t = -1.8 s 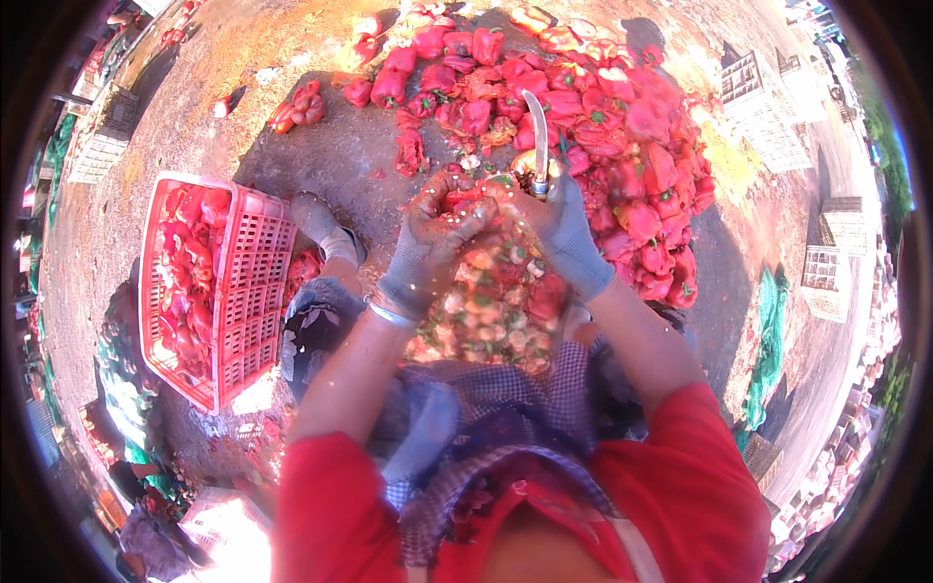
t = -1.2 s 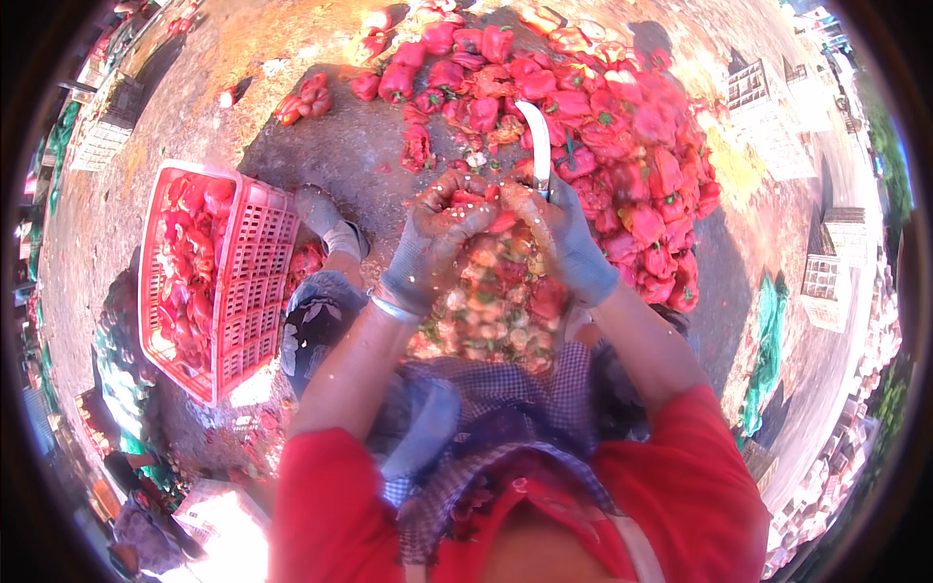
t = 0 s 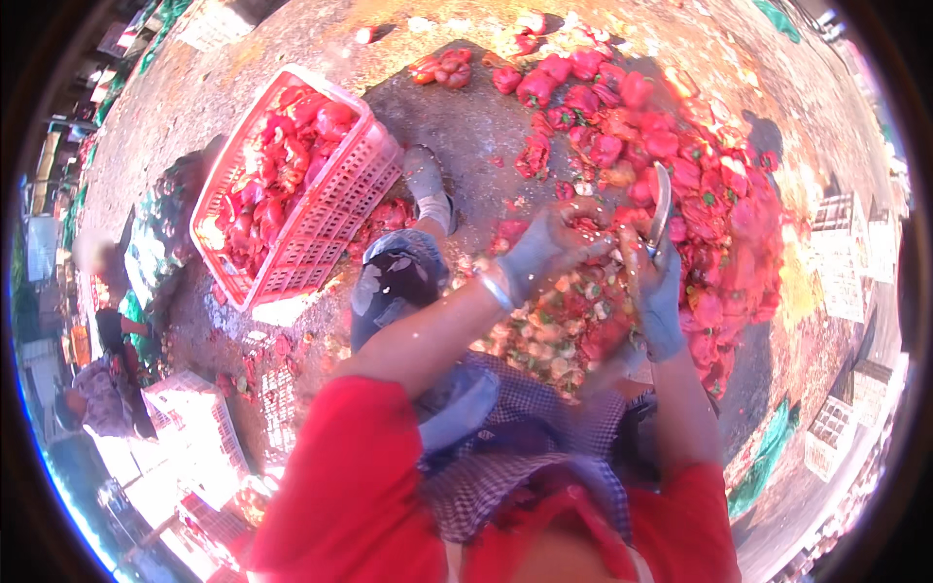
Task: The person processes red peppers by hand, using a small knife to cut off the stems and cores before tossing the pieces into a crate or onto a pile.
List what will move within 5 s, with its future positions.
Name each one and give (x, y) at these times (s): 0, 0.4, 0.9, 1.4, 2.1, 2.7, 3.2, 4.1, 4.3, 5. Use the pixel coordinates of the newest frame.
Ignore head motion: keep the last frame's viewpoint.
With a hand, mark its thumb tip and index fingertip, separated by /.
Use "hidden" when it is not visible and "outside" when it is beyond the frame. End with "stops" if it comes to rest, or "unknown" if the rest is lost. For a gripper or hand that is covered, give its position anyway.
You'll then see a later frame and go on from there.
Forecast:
small curved knife: (659, 219) (667, 209) (754, 252) (777, 343) (761, 338) (665, 285) (637, 275) (643, 304) (630, 311) (669, 287)
torn red pepper: (595, 233) (580, 237) (245, 194) hidden hidden hidden hidden hidden hidden hidden
large red bell pepper: hidden hidden (636, 225) (636, 225) (607, 250) (605, 227) (618, 239) (635, 249) (639, 262) (617, 295)
left hand: (613, 239)/(610, 227) (581, 220)/(582, 209) (254, 197)/(238, 178) (595, 219)/(620, 193) (600, 263)/(600, 227) (600, 245)/(592, 193) (602, 268)/(602, 198) (614, 261)/(614, 208) (610, 270)/(617, 214) (611, 290)/(624, 251)
right hand: (629, 236)/(632, 229) (620, 231)/(618, 216) (706, 261)/(710, 241) (748, 342)/(745, 328) (712, 360)/(726, 332) (651, 300)/(659, 293) (626, 296)/(636, 278) (636, 323)/(639, 310) (625, 323)/(626, 312) (637, 315)/(652, 263)

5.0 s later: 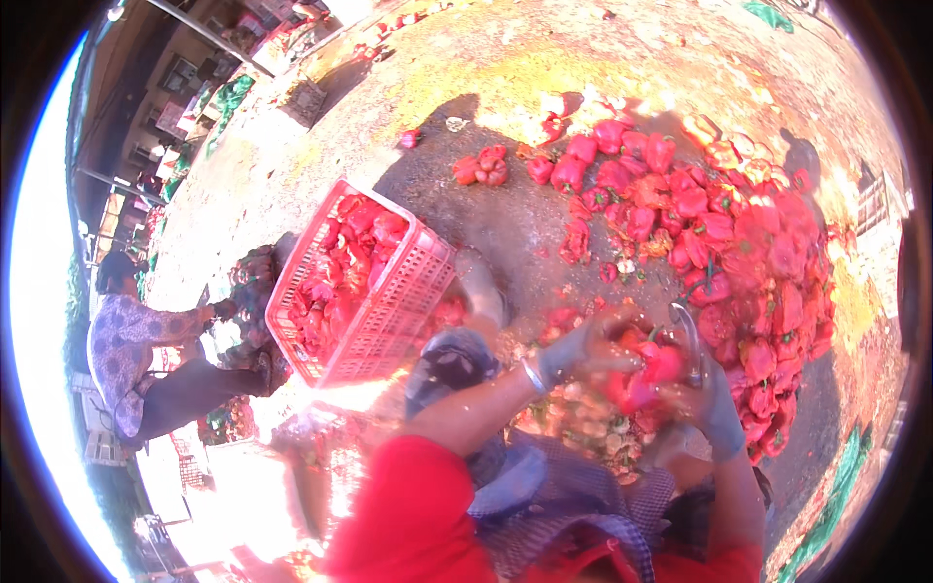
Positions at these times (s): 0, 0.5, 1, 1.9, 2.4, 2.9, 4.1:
small curved knife: (694, 354) (706, 339) (662, 330) (701, 319) (717, 316) (702, 316) hidden
large red bell pepper: (641, 370) (648, 367) (643, 348) (646, 362) (645, 358) (639, 358) (634, 338)
left hand: (639, 366)/(651, 326) (644, 345)/(652, 319) (645, 356)/(646, 321) (638, 341)/(641, 318) (629, 326)/(633, 313) (628, 334)/(632, 313) (617, 339)/(616, 313)
right hand: (663, 387)/(678, 333) (671, 370)/(680, 337) (644, 365)/(673, 324) (668, 352)/(671, 328) (676, 347)/(679, 321) (664, 349)/(672, 318) (641, 355)/(658, 338)

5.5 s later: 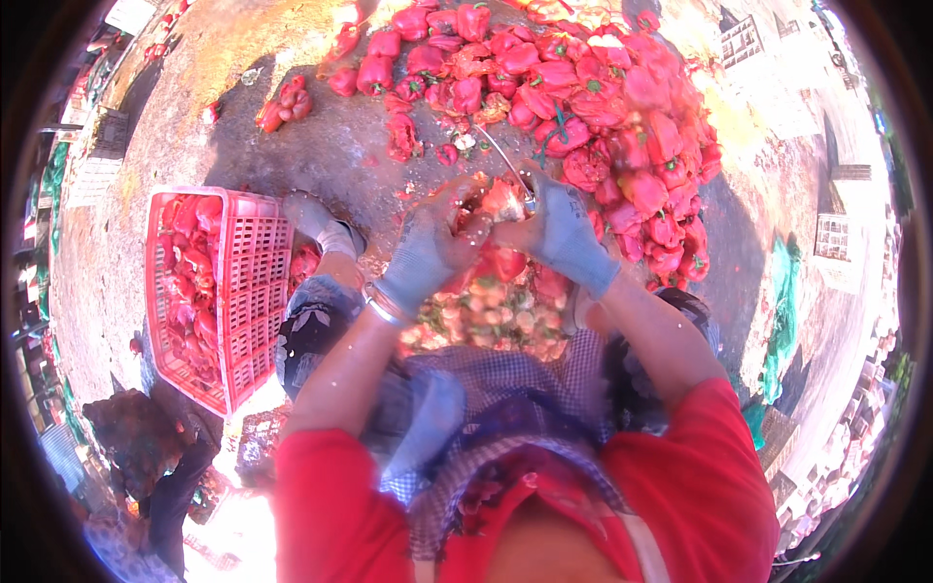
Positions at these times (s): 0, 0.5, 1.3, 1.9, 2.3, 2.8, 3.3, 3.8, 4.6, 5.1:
small curved knife: (513, 172) (499, 183) (505, 167) (511, 154) (513, 159) (515, 153) (520, 150) (503, 154) (563, 102) (516, 118)
large red bell pepper: (493, 233) (488, 232) (469, 233) (452, 234) (463, 240) (470, 238) (466, 244) (477, 263) (139, 258) (163, 259)
left hand: (484, 218)/(480, 190) (504, 221)/(494, 179) (509, 217)/(490, 166) (448, 190)/(442, 169) (472, 231)/(462, 188) (472, 224)/(457, 182) (476, 223)/(466, 193) (491, 234)/(478, 205) (117, 277)/(111, 278) (203, 307)/(195, 296)
right hand: (498, 231)/(515, 175) (499, 235)/(503, 178) (538, 188)/(525, 161) (483, 224)/(499, 162) (481, 227)/(496, 174) (479, 222)/(501, 173) (478, 212)/(488, 173) (488, 203)/(500, 157) (515, 144)/(514, 132) (497, 178)/(476, 159)

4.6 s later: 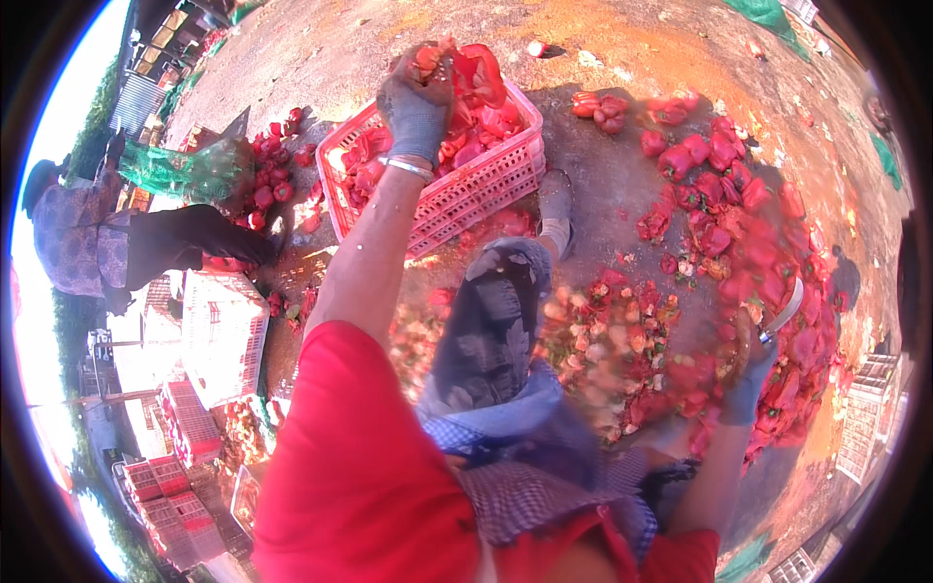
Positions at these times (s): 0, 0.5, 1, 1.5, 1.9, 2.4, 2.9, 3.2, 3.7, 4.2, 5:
small curved knife: (781, 319) (766, 306) (757, 322) (735, 325) (705, 324) (804, 437) (792, 486) (790, 475) (783, 449) (730, 352) (706, 363)
large red bell pepper: (464, 79) (463, 101) hidden hidden hidden hidden hidden hidden hidden hidden hidden
red bell pepper with thick green stem: (738, 327) (738, 327) (738, 327) (738, 327) (738, 327) (738, 327) (738, 327) (743, 324) (716, 305) (744, 303) (715, 247)
left hand: (443, 65)/(432, 58) (452, 165)/(450, 151) (712, 305)/(718, 304) (708, 309)/(705, 311) (616, 174)/(625, 178) (661, 201)/(663, 194) (734, 334)/(744, 330) (729, 340)/(744, 331) (707, 313)/(712, 295) (725, 326)/(725, 298) (711, 274)/(700, 247)
right hand: (742, 314)/(744, 307) (730, 325)/(726, 302) (729, 341)/(720, 324) (708, 340)/(718, 316) (684, 347)/(687, 329) (783, 421)/(788, 414) (770, 475)/(783, 468) (772, 465)/(775, 454) (761, 432)/(762, 424) (711, 371)/(728, 363) (697, 371)/(706, 366)

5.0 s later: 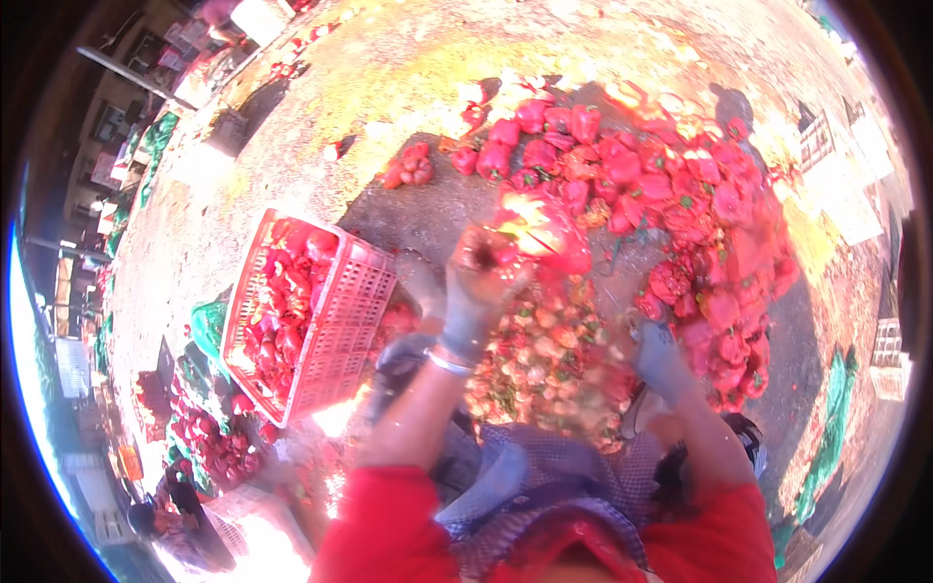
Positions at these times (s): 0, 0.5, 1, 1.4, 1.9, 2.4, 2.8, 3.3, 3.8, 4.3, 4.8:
small curved knife: (636, 321) (616, 287) (648, 270) (623, 273) (627, 266) (624, 275) (632, 266) (619, 275) (617, 276) (640, 272) (602, 167)
red bell pepper with thick green stem: (539, 236) (593, 299) (583, 297) (583, 299) (584, 289) (588, 305) (573, 300) (581, 307) (542, 292) (473, 233) (452, 236)
left hand: (553, 264)/(526, 247) (584, 326)/(584, 260) (582, 330)/(562, 301) (578, 330)/(566, 286) (589, 303)/(574, 269) (588, 324)/(579, 286) (569, 308)/(554, 271) (578, 323)/(576, 288) (536, 278)/(516, 250) (436, 225)/(426, 215) (426, 226)/(411, 226)
right hand: (631, 335)/(638, 322) (615, 333)/(625, 282) (626, 304)/(648, 269) (616, 306)/(633, 277) (611, 305)/(628, 275) (618, 308)/(630, 272) (617, 303)/(626, 262) (608, 320)/(617, 260) (597, 317)/(600, 274) (607, 307)/(617, 264) (532, 217)/(561, 174)

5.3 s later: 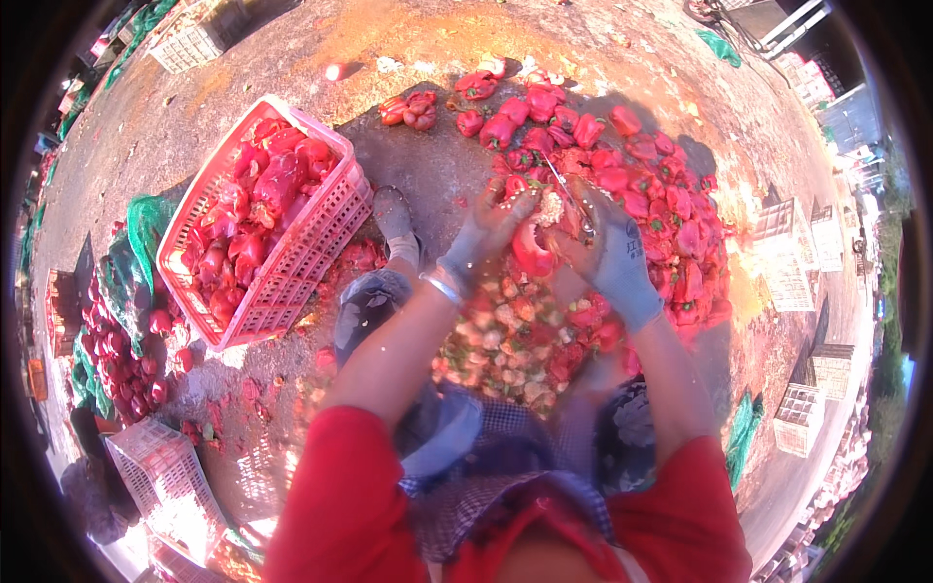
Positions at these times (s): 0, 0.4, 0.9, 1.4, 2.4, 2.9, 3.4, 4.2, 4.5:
small curved knife: (569, 195) (626, 267) (617, 263) (640, 234) (750, 284) (760, 360) (756, 366) (639, 294) (613, 288)
red bell pepper with thick green stem: (536, 233) (590, 298) (593, 312) (568, 278) (301, 160) hidden hidden hidden hidden
small red bell pepper: hidden hidden hidden hidden (606, 306) (606, 306) (612, 305) (646, 256) (625, 254)
left hand: (546, 236)/(546, 192) (599, 281)/(598, 256) (604, 294)/(604, 282) (568, 257)/(575, 244) (312, 175)/(302, 147) (583, 300)/(574, 285) (615, 311)/(595, 296) (624, 270)/(622, 239) (605, 271)/(595, 233)
right hand: (565, 237)/(586, 182) (594, 296)/(609, 256) (607, 299)/(626, 270) (609, 261)/(623, 241) (716, 275)/(717, 267) (715, 362)/(733, 344) (717, 376)/(730, 361) (626, 319)/(641, 305) (601, 314)/(612, 297)

